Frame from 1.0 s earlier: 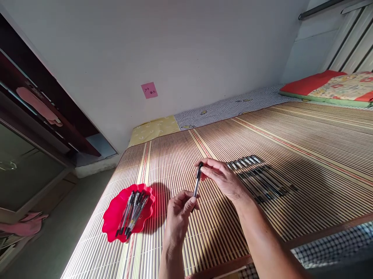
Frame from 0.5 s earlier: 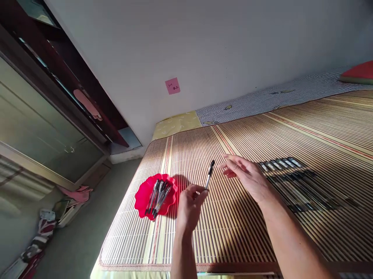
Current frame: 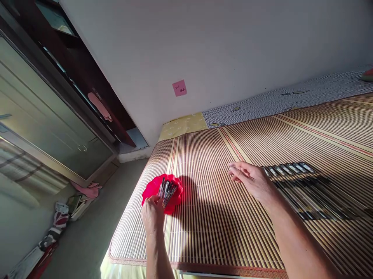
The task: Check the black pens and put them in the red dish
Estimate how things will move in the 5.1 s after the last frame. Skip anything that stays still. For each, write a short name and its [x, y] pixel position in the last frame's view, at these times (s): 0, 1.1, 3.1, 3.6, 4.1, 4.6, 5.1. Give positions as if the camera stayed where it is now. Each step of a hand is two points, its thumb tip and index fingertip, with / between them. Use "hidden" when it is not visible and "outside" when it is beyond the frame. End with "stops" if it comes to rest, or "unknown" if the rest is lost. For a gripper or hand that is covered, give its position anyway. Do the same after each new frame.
clear pen with black grip: hidden [266, 200] [219, 193] [208, 184] [218, 187] [223, 189] [222, 190]
thin black ink refill: hidden hidden [223, 189] [218, 178] [225, 179] [234, 186] [250, 165]
left hand: [161, 198]/[162, 199] [194, 184]/[193, 185] [225, 202]/[219, 193] [218, 188]/[217, 193] [231, 194]/[222, 199] [236, 196]/[231, 202] [226, 188]/[233, 188]
right hand: [229, 166]/[227, 168] [275, 194]/[268, 197] [226, 195]/[227, 197] [220, 185]/[221, 187] [233, 166]/[228, 171] [235, 168]/[234, 173] [278, 151]/[271, 153]

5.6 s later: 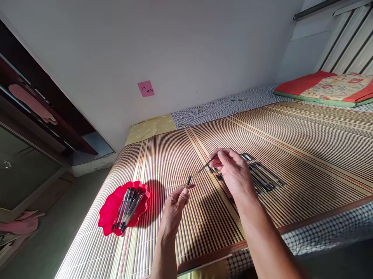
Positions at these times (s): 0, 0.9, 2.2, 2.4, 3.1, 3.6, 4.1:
clear pen with black grip: [186, 190] [189, 189] [196, 196] [196, 196] [196, 196] [179, 188] [179, 185]
thin black ink refill: [204, 167] [198, 173] hidden hidden hidden hidden hidden
left hand: [188, 188]/[195, 187] [192, 189]/[195, 187] [201, 198]/[197, 199] [201, 198]/[197, 199] [202, 198]/[197, 199] [185, 189]/[181, 191] [184, 187]/[184, 186]
right hand: [217, 150]/[215, 153] [204, 158]/[199, 161] [191, 173]/[193, 174] [195, 167]/[192, 172] [192, 172]/[191, 175] [192, 171]/[189, 170] [204, 173]/[201, 176]

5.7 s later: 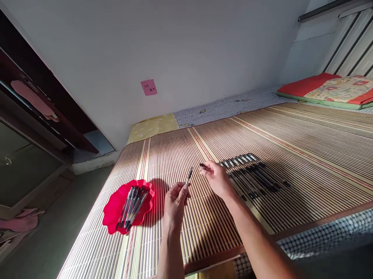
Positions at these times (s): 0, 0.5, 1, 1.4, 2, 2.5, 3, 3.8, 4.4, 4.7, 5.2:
clear pen with black grip: [186, 184] [193, 184] [189, 182] [172, 184] hidden hidden hidden hidden hidden hidden hidden
black pen cap: [205, 167] [207, 161] [193, 169] [177, 173] hidden hidden hidden hidden hidden hidden hidden
left hand: [190, 183]/[191, 187] [194, 185]/[195, 188] [192, 184]/[191, 191] [169, 187]/[168, 191] unknown
right hand: [201, 170]/[199, 167] [203, 161]/[206, 163] [189, 173]/[191, 175] [189, 172]/[188, 173] [189, 176]/[190, 178] [192, 175]/[192, 177] stops

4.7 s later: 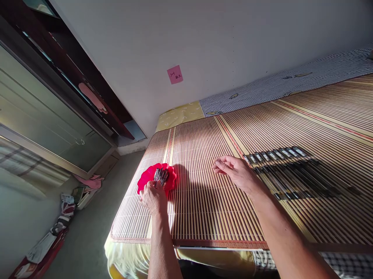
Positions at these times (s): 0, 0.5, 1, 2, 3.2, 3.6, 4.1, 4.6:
clear pen barrel with black grip: hidden hidden [264, 185] [263, 181] hidden [251, 184] [254, 179] [234, 183]
left hand: [157, 180]/[157, 184] [160, 186]/[156, 183] [158, 185]/[155, 189] [199, 175]/[198, 177] [208, 180]/[208, 186] stops
right hand: [214, 162]/[214, 164] [215, 162]/[214, 163] [214, 162]/[214, 165] [260, 169]/[257, 172] unknown

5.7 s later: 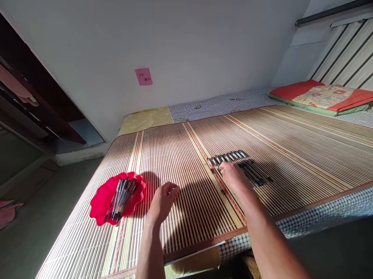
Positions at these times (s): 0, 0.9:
clear pen barrel with black grip: [220, 181] [206, 188]
right hand: [223, 171]/[218, 171] [230, 166]/[223, 166]

